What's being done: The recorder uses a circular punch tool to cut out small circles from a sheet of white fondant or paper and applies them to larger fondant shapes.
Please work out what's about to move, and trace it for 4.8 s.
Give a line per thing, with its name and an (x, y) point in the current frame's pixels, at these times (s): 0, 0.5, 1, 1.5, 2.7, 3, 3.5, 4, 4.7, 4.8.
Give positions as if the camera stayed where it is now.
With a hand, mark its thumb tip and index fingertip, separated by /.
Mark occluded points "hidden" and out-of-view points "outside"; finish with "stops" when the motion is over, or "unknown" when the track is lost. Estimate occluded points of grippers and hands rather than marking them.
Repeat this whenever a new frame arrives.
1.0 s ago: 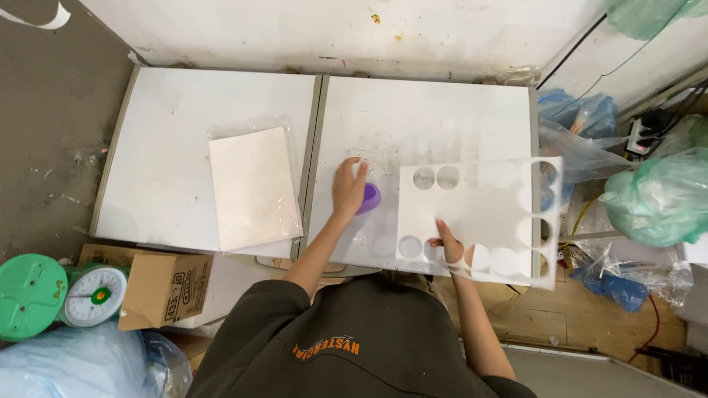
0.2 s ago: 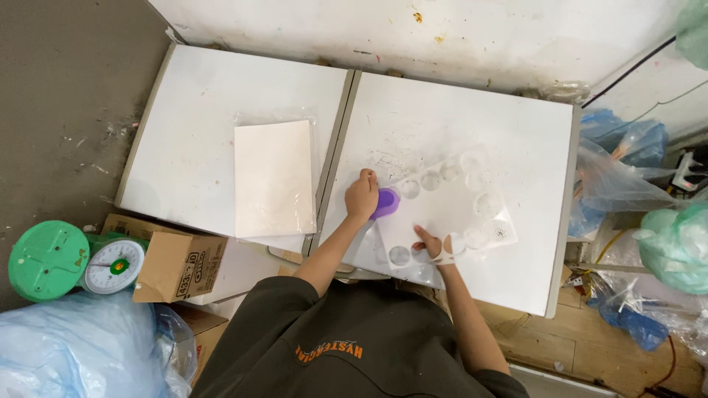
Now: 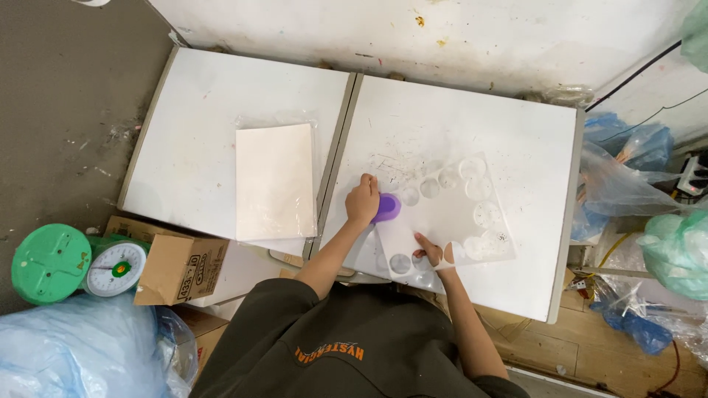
white sheet with punched circular holes: (445, 217) (448, 222) (448, 228) (440, 219) (444, 216) (438, 216) (435, 212) (436, 210) (465, 226) (465, 229)
purple circle punch: (382, 208) (384, 206) (384, 212) (386, 219) (389, 220) (389, 222) (390, 224) (387, 222) (380, 226) (381, 229)
left hand: (375, 179)/(373, 182) (371, 180)/(375, 189) (381, 191)/(372, 178) (378, 188)/(372, 178) (385, 197)/(374, 181) (385, 198)/(375, 183) (376, 200)/(376, 183) (376, 198)/(366, 184) (381, 202)/(375, 199) (395, 210)/(383, 215)
right hand: (416, 233)/(413, 244) (418, 237)/(414, 243) (420, 235)/(416, 244) (415, 229)/(414, 235) (415, 224)/(412, 238) (416, 220)/(409, 227) (415, 218)/(410, 224) (417, 218)/(412, 228) (440, 234)/(435, 237) (437, 236)/(434, 239)

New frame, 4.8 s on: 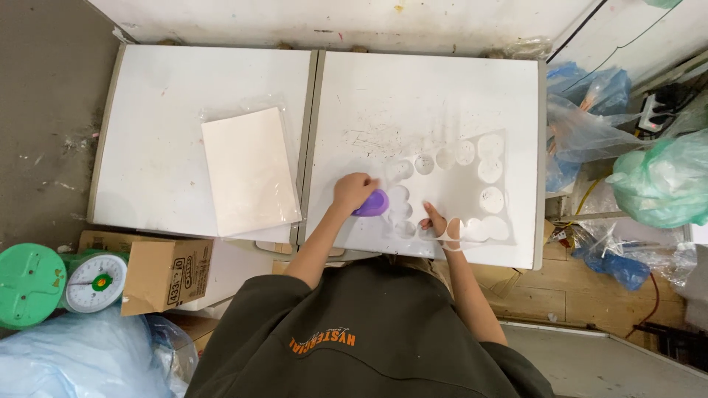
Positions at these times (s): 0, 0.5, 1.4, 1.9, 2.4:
white sheet with punched circular holes: (451, 191) (458, 200) (531, 200) (494, 182) (528, 220)
left hand: (380, 183)/(370, 189) (391, 189)/(392, 188) (431, 220)/(432, 213) (446, 202)/(443, 209) (442, 236)/(449, 226)
right hand: (425, 202)/(423, 207) (428, 207)/(423, 209) (489, 206)/(480, 218) (473, 207)/(473, 220) (520, 247)/(513, 254)

